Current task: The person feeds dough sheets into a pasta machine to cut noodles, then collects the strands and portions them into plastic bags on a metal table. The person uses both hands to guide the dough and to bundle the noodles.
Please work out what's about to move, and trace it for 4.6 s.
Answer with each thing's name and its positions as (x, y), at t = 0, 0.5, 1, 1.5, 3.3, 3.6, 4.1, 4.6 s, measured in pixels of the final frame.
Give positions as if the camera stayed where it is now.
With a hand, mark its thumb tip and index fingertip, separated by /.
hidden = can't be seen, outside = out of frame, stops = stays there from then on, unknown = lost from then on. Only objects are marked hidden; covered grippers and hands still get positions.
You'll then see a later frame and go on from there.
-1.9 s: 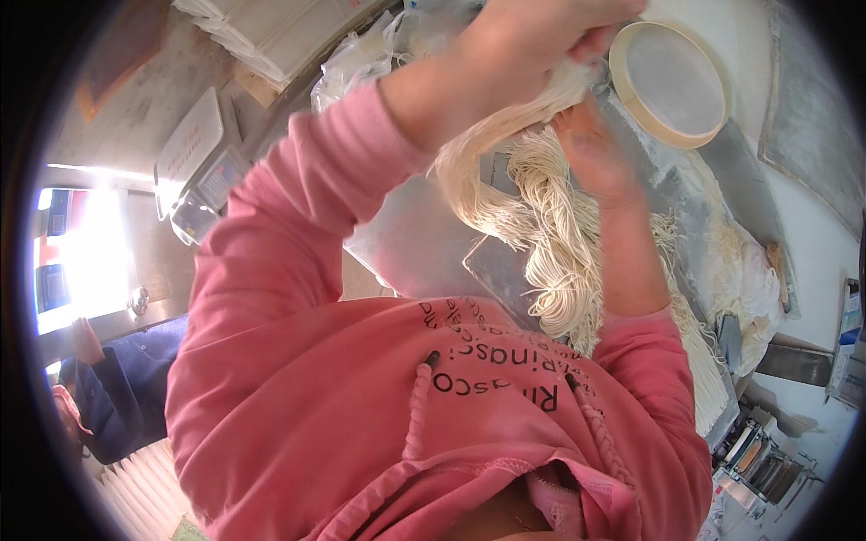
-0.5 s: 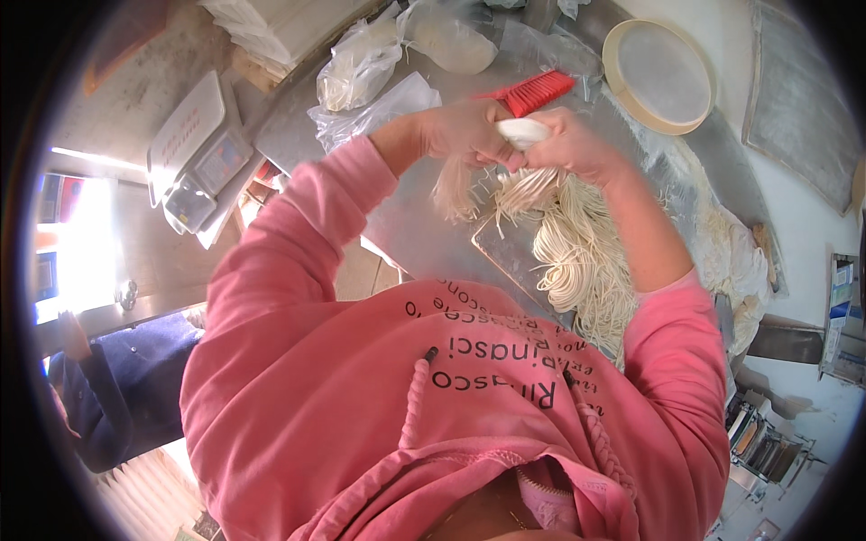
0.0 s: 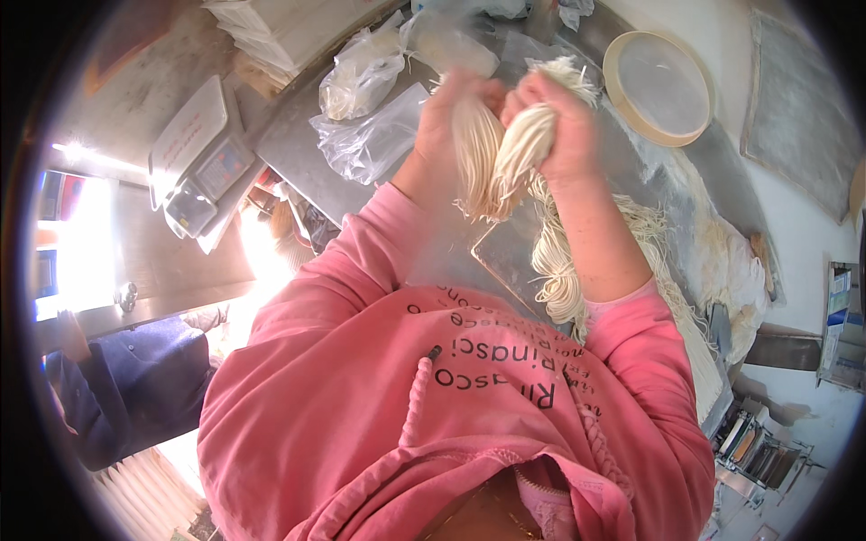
bundle of pale noodles: (503, 142) (493, 140) (513, 148) (496, 187) (392, 95) stops
clear plastic bag: (371, 137) (371, 137) (371, 137) (396, 101) (396, 88) stops
clear plastic bag: hidden hidden hidden hidden hidden (288, 227) (348, 264) (440, 202)
left hand: (452, 71)/(484, 77) (507, 94)/(517, 92) (443, 66)/(441, 68) (364, 75)/(366, 70) (306, 252)/(300, 263) (293, 244)/(288, 251) (380, 287)/(372, 289) (387, 199)/(403, 196)
right hand: (533, 78)/(531, 99) (532, 111)/(511, 103) (522, 151)/(537, 120) (497, 199)/(489, 162) (442, 245)/(436, 227) (400, 229)/(391, 208) (394, 154)/(402, 140) (503, 158)/(476, 156)

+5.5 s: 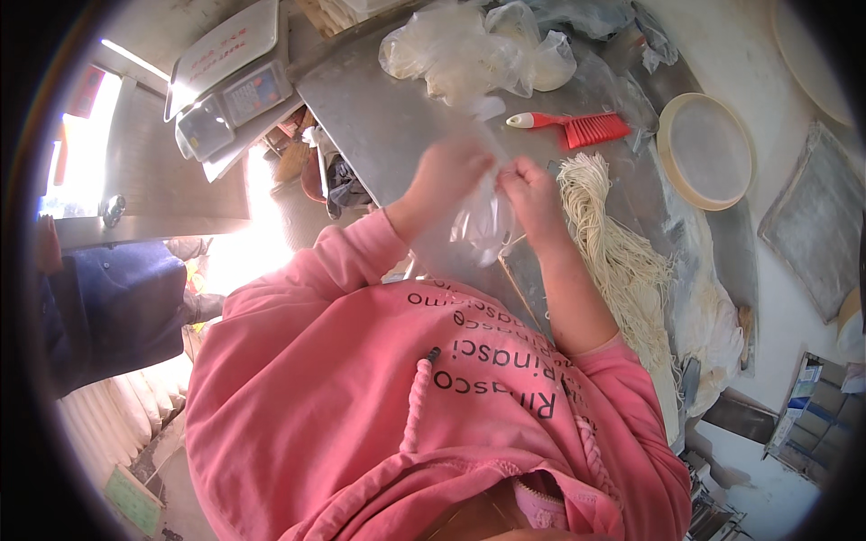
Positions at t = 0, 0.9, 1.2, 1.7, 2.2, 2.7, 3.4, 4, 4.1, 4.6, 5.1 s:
clear plastic bag: (480, 203) (445, 189) (437, 177) (462, 133) stops
bundle of pale noodles: (609, 237) (609, 237) (609, 237) (619, 227) (627, 235) (623, 239) (641, 224) (701, 252) (676, 239) (685, 242) (769, 230)
left hand: (479, 154)/(470, 154) (418, 109)/(426, 93) (421, 165)/(426, 146) (547, 193)/(603, 185) (551, 181)/(562, 183) (552, 182)/(560, 182) (618, 195)/(636, 194) (690, 203)/(705, 207) (655, 182)/(669, 180) (642, 252)/(659, 214) (779, 211)/(778, 207)
right hand: (499, 171)/(503, 174) (484, 202)/(493, 190) (459, 193)/(459, 170) (571, 204)/(591, 195) (552, 225)/(581, 195) (554, 225)/(583, 197) (580, 219)/(587, 201) (639, 256)/(641, 234) (622, 273)/(624, 254) (652, 236)/(651, 210) (730, 215)/(732, 198)

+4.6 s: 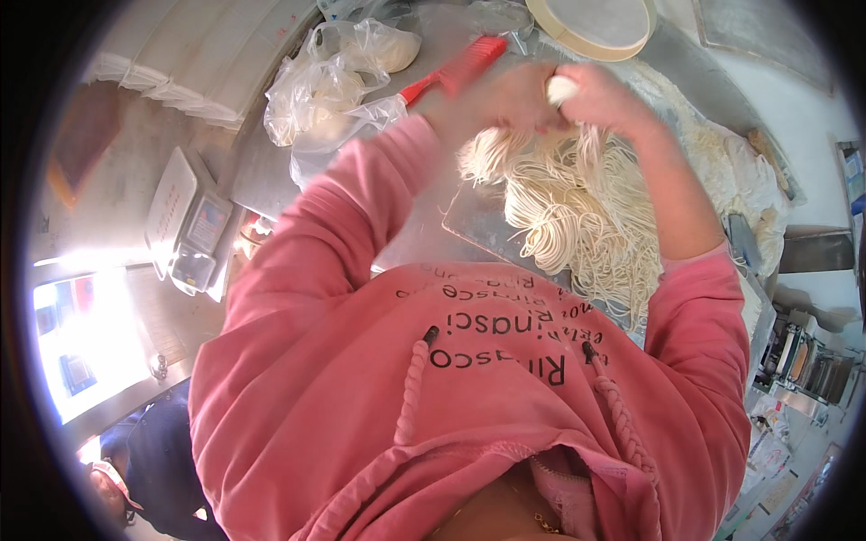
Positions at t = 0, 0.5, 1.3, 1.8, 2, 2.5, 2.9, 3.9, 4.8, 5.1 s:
bundle of pale noodles: (559, 95) outside (553, 32) (537, 20) (528, 14) outside outside (456, 127) (484, 52) outside
left hand: (557, 137)/(556, 91) outside unknown
right hand: (557, 115)/(542, 92) (579, 29)/(576, 13) (556, 111)/(547, 99) (605, 173)/(598, 134) (625, 46)/outside outside outside (470, 137)/(455, 132) (547, 47)/(525, 26) (517, 18)/outside

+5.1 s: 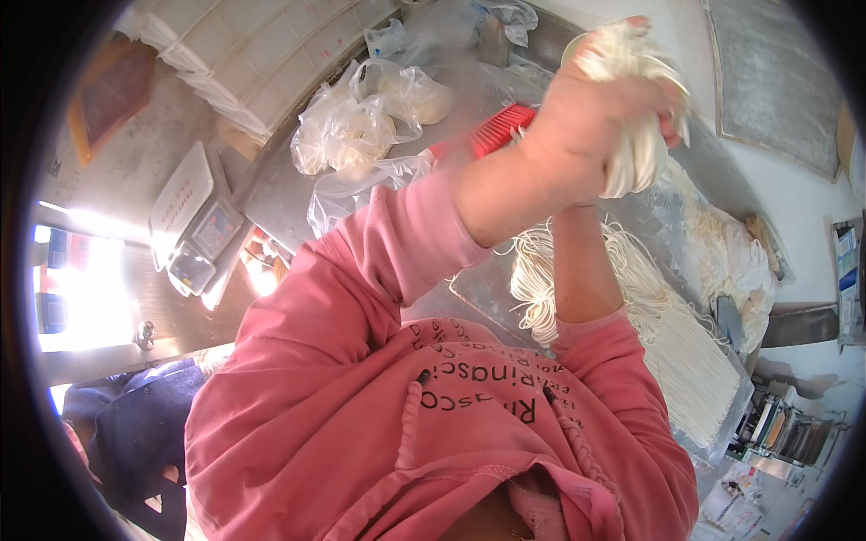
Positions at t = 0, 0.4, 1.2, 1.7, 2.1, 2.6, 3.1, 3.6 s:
clear plastic bag: (355, 192) (355, 192) (378, 196) (430, 216) (467, 125) (380, 188) (339, 199) (339, 199)
bundle of pale noodles: (629, 115) (505, 189) (445, 248) (447, 227) (427, 139) (407, 178) (343, 201) (343, 201)
left hand: (657, 87)/(649, 33) (439, 182)/(413, 139) (329, 211)/(309, 193) (431, 309)/(439, 301) (454, 189)/(466, 172) (263, 232)/(278, 230) (342, 263)/(334, 250) (451, 250)/(451, 241)
right hand: (569, 118)/(576, 85) (523, 189)/(535, 155) (454, 246)/(439, 217) (441, 229)/(438, 206) (423, 100)/(444, 20) (413, 153)/(412, 140) (507, 198)/(525, 187) (486, 240)/(499, 232)

